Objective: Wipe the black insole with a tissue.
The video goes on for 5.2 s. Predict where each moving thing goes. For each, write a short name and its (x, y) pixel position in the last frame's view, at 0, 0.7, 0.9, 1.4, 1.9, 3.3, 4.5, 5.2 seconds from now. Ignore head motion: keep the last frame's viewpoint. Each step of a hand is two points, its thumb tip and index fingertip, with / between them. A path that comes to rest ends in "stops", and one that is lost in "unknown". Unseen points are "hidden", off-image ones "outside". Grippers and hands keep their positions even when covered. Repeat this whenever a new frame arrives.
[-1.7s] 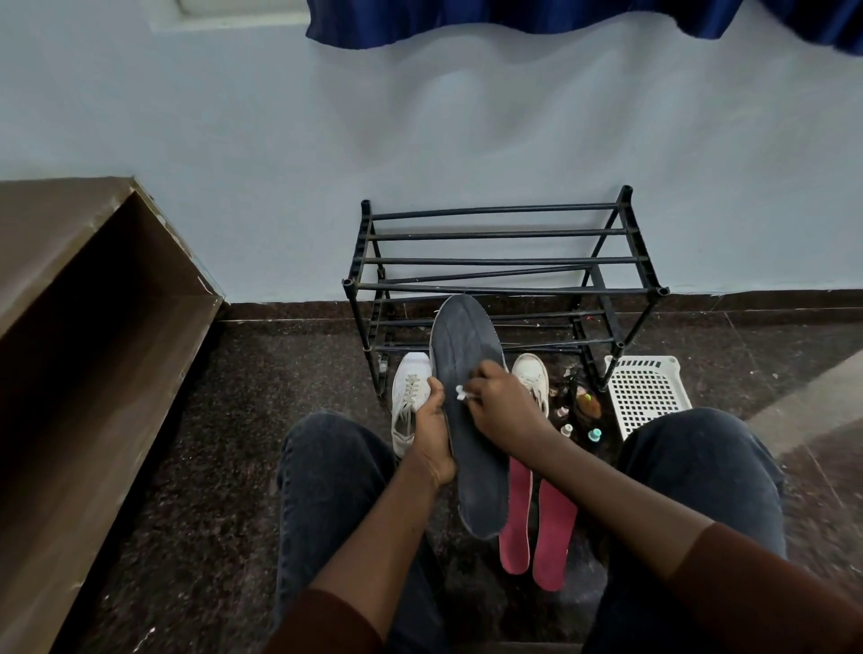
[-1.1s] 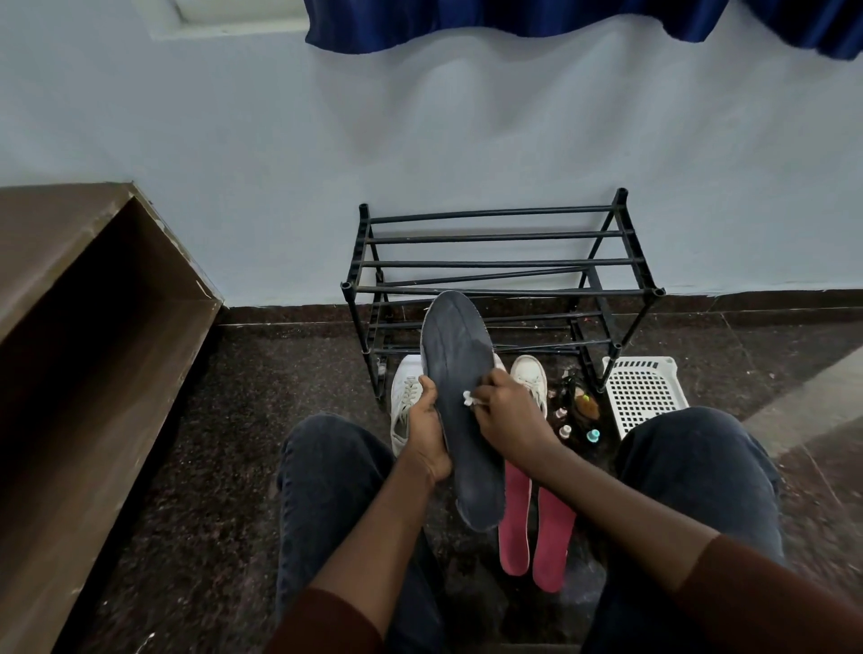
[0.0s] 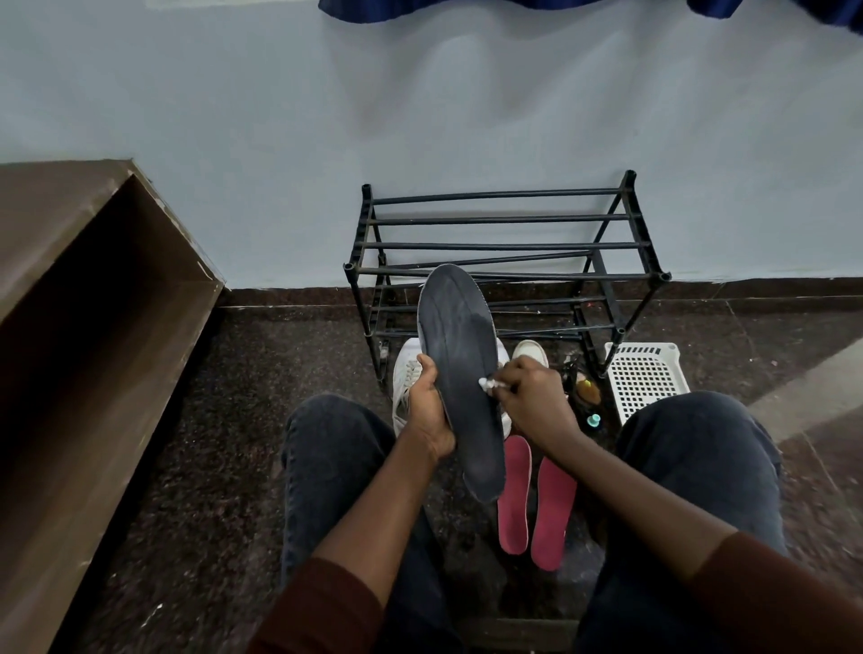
black insole: (467, 383) (467, 390) (463, 391) (472, 398) (467, 379) (464, 370) (439, 356) (436, 333)
crumpled white tissue: (488, 386) (466, 375) (453, 364) (454, 362) (449, 414) (446, 405) (439, 437) (430, 405)
left hand: (422, 354)/(488, 365) (421, 353)/(485, 357) (420, 356)/(480, 359) (449, 367)/(490, 371) (436, 365)/(480, 367) (432, 358)/(474, 358) (409, 344)/(465, 338) (419, 326)/(457, 331)
right hand: (494, 390)/(492, 387) (468, 382)/(471, 379) (459, 367)/(458, 363) (458, 367)/(460, 365) (454, 418)/(450, 416) (461, 406)/(449, 400) (455, 438)/(433, 435) (450, 418)/(429, 400)

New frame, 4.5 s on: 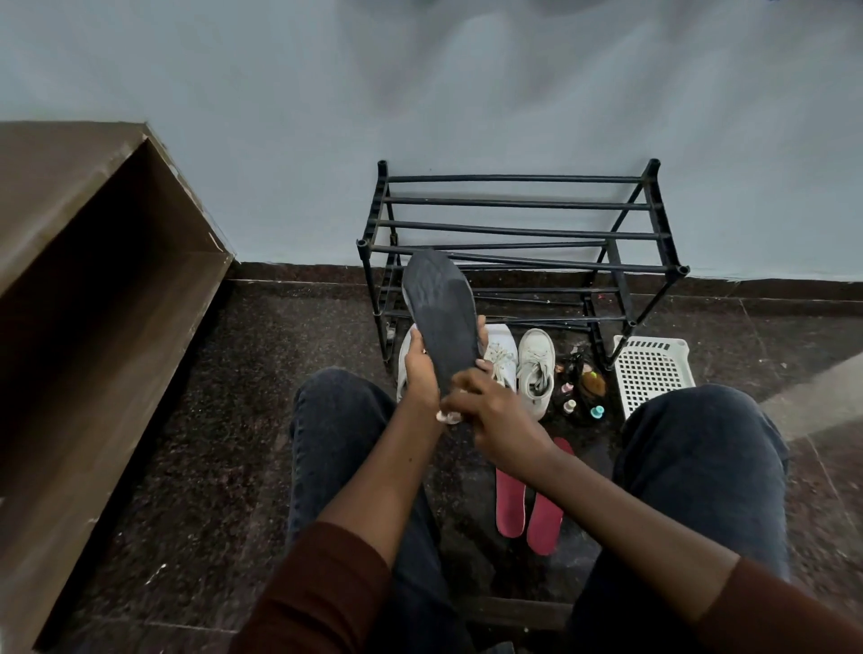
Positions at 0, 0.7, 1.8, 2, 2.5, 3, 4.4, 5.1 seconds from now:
black insole: (450, 337) (448, 314) (447, 325) (437, 318) (417, 311) (420, 306) (456, 307) (454, 315)
crumpled white tissue: (448, 417) (440, 384) (499, 362) (487, 357) (506, 356) (476, 367) (468, 371) (452, 396)
left hand: (421, 324)/(477, 321) (432, 306)/(469, 313) (434, 317)/(475, 308) (433, 318)/(467, 299) (414, 324)/(440, 291) (425, 313)/(454, 288) (445, 314)/(492, 297) (448, 317)/(485, 306)
right hand: (463, 418)/(441, 414) (460, 399)/(439, 380) (510, 363)/(498, 348) (484, 359)/(481, 349) (498, 356)/(491, 349) (481, 368)/(476, 358) (478, 372)/(467, 367) (464, 398)/(452, 395)

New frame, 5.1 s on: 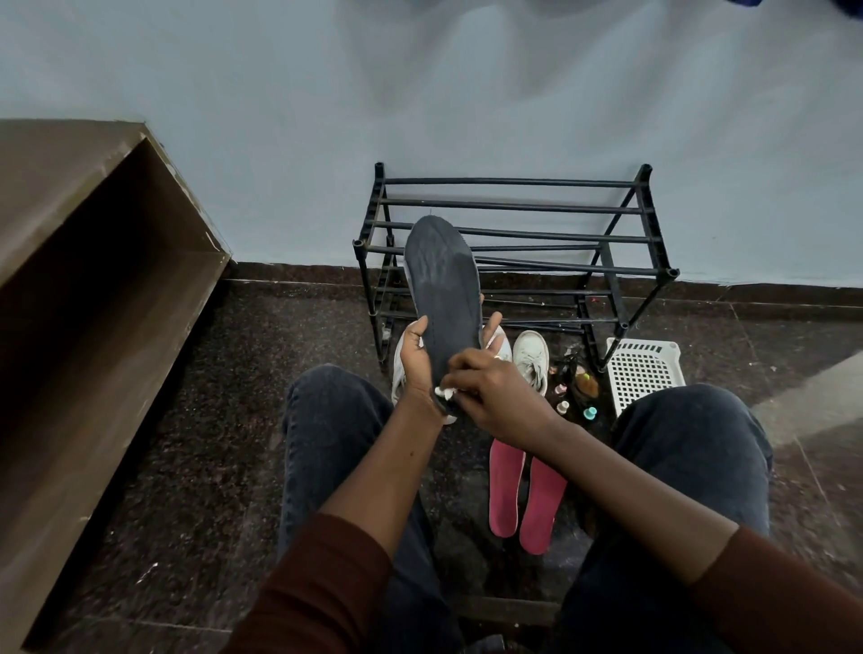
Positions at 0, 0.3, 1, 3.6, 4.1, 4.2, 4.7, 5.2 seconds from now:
black insole: (448, 314) (468, 314) (453, 315) hidden (482, 436) stops
crumpled white tissue: (445, 392) (477, 350) (486, 383) (465, 339) (457, 377) (456, 365) (459, 379) (479, 335)
right hand: (457, 394)/(445, 391) (484, 357)/(477, 351) (492, 382)/(488, 374) (470, 342)/(463, 339) (468, 376)/(456, 367) (468, 362)/(457, 356) (458, 380)/(459, 369) (483, 329)/(475, 323)

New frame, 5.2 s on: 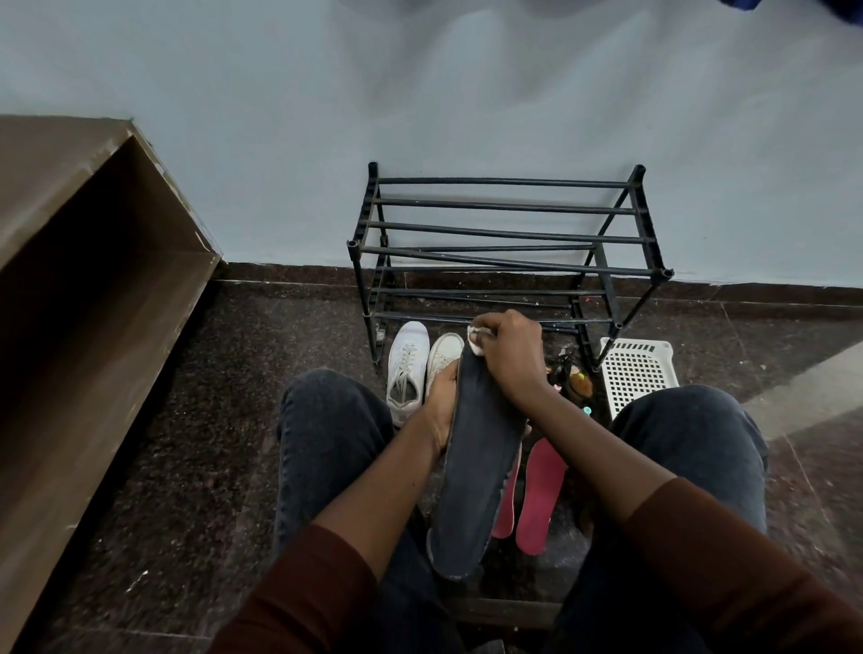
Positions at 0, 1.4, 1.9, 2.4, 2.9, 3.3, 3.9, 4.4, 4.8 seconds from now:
crumpled white tissue: (476, 337) (477, 334) (467, 372) (459, 384) (481, 326) (460, 366) (470, 341) (485, 341) (476, 384)
left hand: (497, 351)/(498, 356) (452, 336)/(503, 349) (453, 340)/(501, 360) (437, 337)/(492, 359) (452, 339)/(507, 352) (441, 336)/(494, 355) (447, 335)/(499, 352) (463, 345)/(509, 357) (448, 341)/(502, 358)
right hand: (480, 331)/(472, 325) (482, 323)/(484, 326) (473, 362)/(472, 363) (465, 380)/(462, 377) (491, 313)/(490, 319) (457, 363)/(462, 356) (475, 329)/(475, 326) (499, 341)/(497, 345) (488, 377)/(492, 382)

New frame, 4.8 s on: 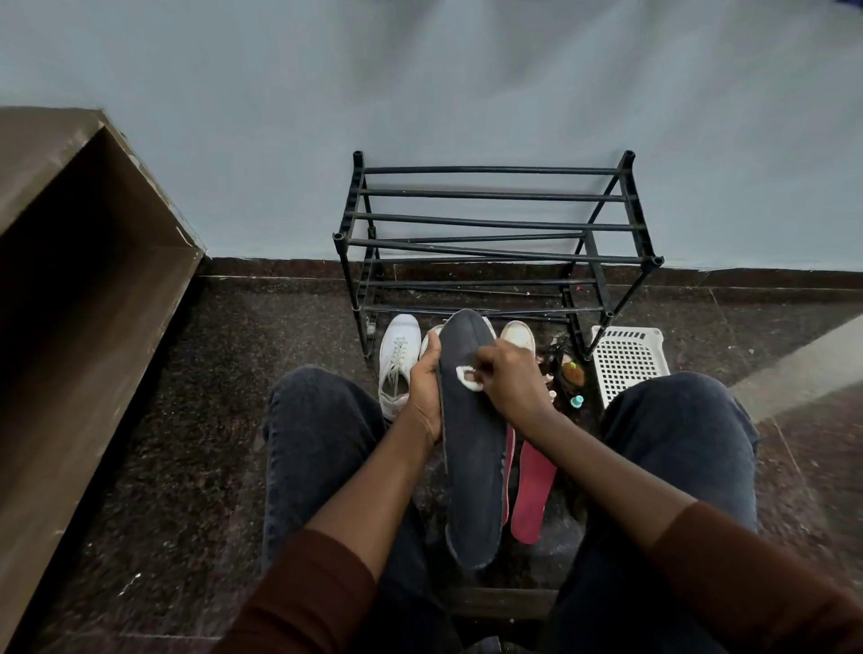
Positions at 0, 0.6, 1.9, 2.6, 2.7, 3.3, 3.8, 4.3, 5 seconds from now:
black insole: (473, 438) (471, 442) (477, 443) (471, 450) (472, 452) (470, 453) (472, 457) (473, 449) (489, 449)
crumpled white tissue: (468, 378) (475, 326) (501, 331) (438, 339) (438, 344) (440, 351) (454, 330) (454, 370) (467, 371)
left hand: (439, 334)/(494, 350) (451, 336)/(494, 345) (447, 331)/(489, 349) (427, 329)/(476, 341) (423, 328)/(478, 341) (433, 332)/(477, 350) (438, 333)/(479, 345) (426, 329)/(491, 345) (437, 349)/(476, 343)
right hand: (480, 370)/(484, 375) (485, 317)/(488, 318) (498, 336)/(494, 326) (444, 347)/(440, 336) (444, 352)/(439, 342) (446, 353)/(442, 350) (460, 337)/(458, 335) (475, 379)/(453, 374) (485, 377)/(471, 381)

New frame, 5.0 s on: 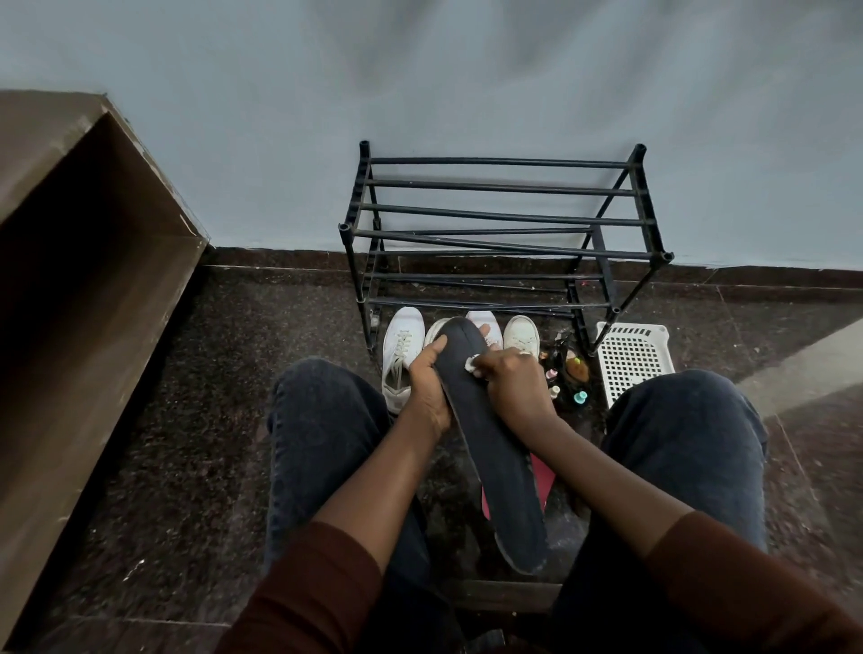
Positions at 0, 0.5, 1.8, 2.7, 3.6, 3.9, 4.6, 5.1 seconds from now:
black insole: (494, 444) (501, 447) (487, 427) (481, 429) (475, 428) (482, 434) (476, 443) (479, 442)
crumpled white tissue: (473, 365) (461, 330) (489, 364) (479, 332) (494, 375) (462, 321) (463, 371) (445, 385)
left hand: (443, 342)/(482, 337) (462, 364)/(484, 361) (443, 336)/(462, 350) (449, 332)/(466, 345) (427, 314)/(472, 322) (434, 314)/(481, 327) (423, 320)/(488, 332) (434, 320)/(478, 322)
right hand: (491, 371)/(477, 375) (470, 340)/(467, 345) (493, 373)/(496, 371) (472, 337)/(475, 331) (491, 379)/(495, 372) (481, 334)/(473, 335) (477, 378)/(467, 373) (454, 378)/(442, 371)

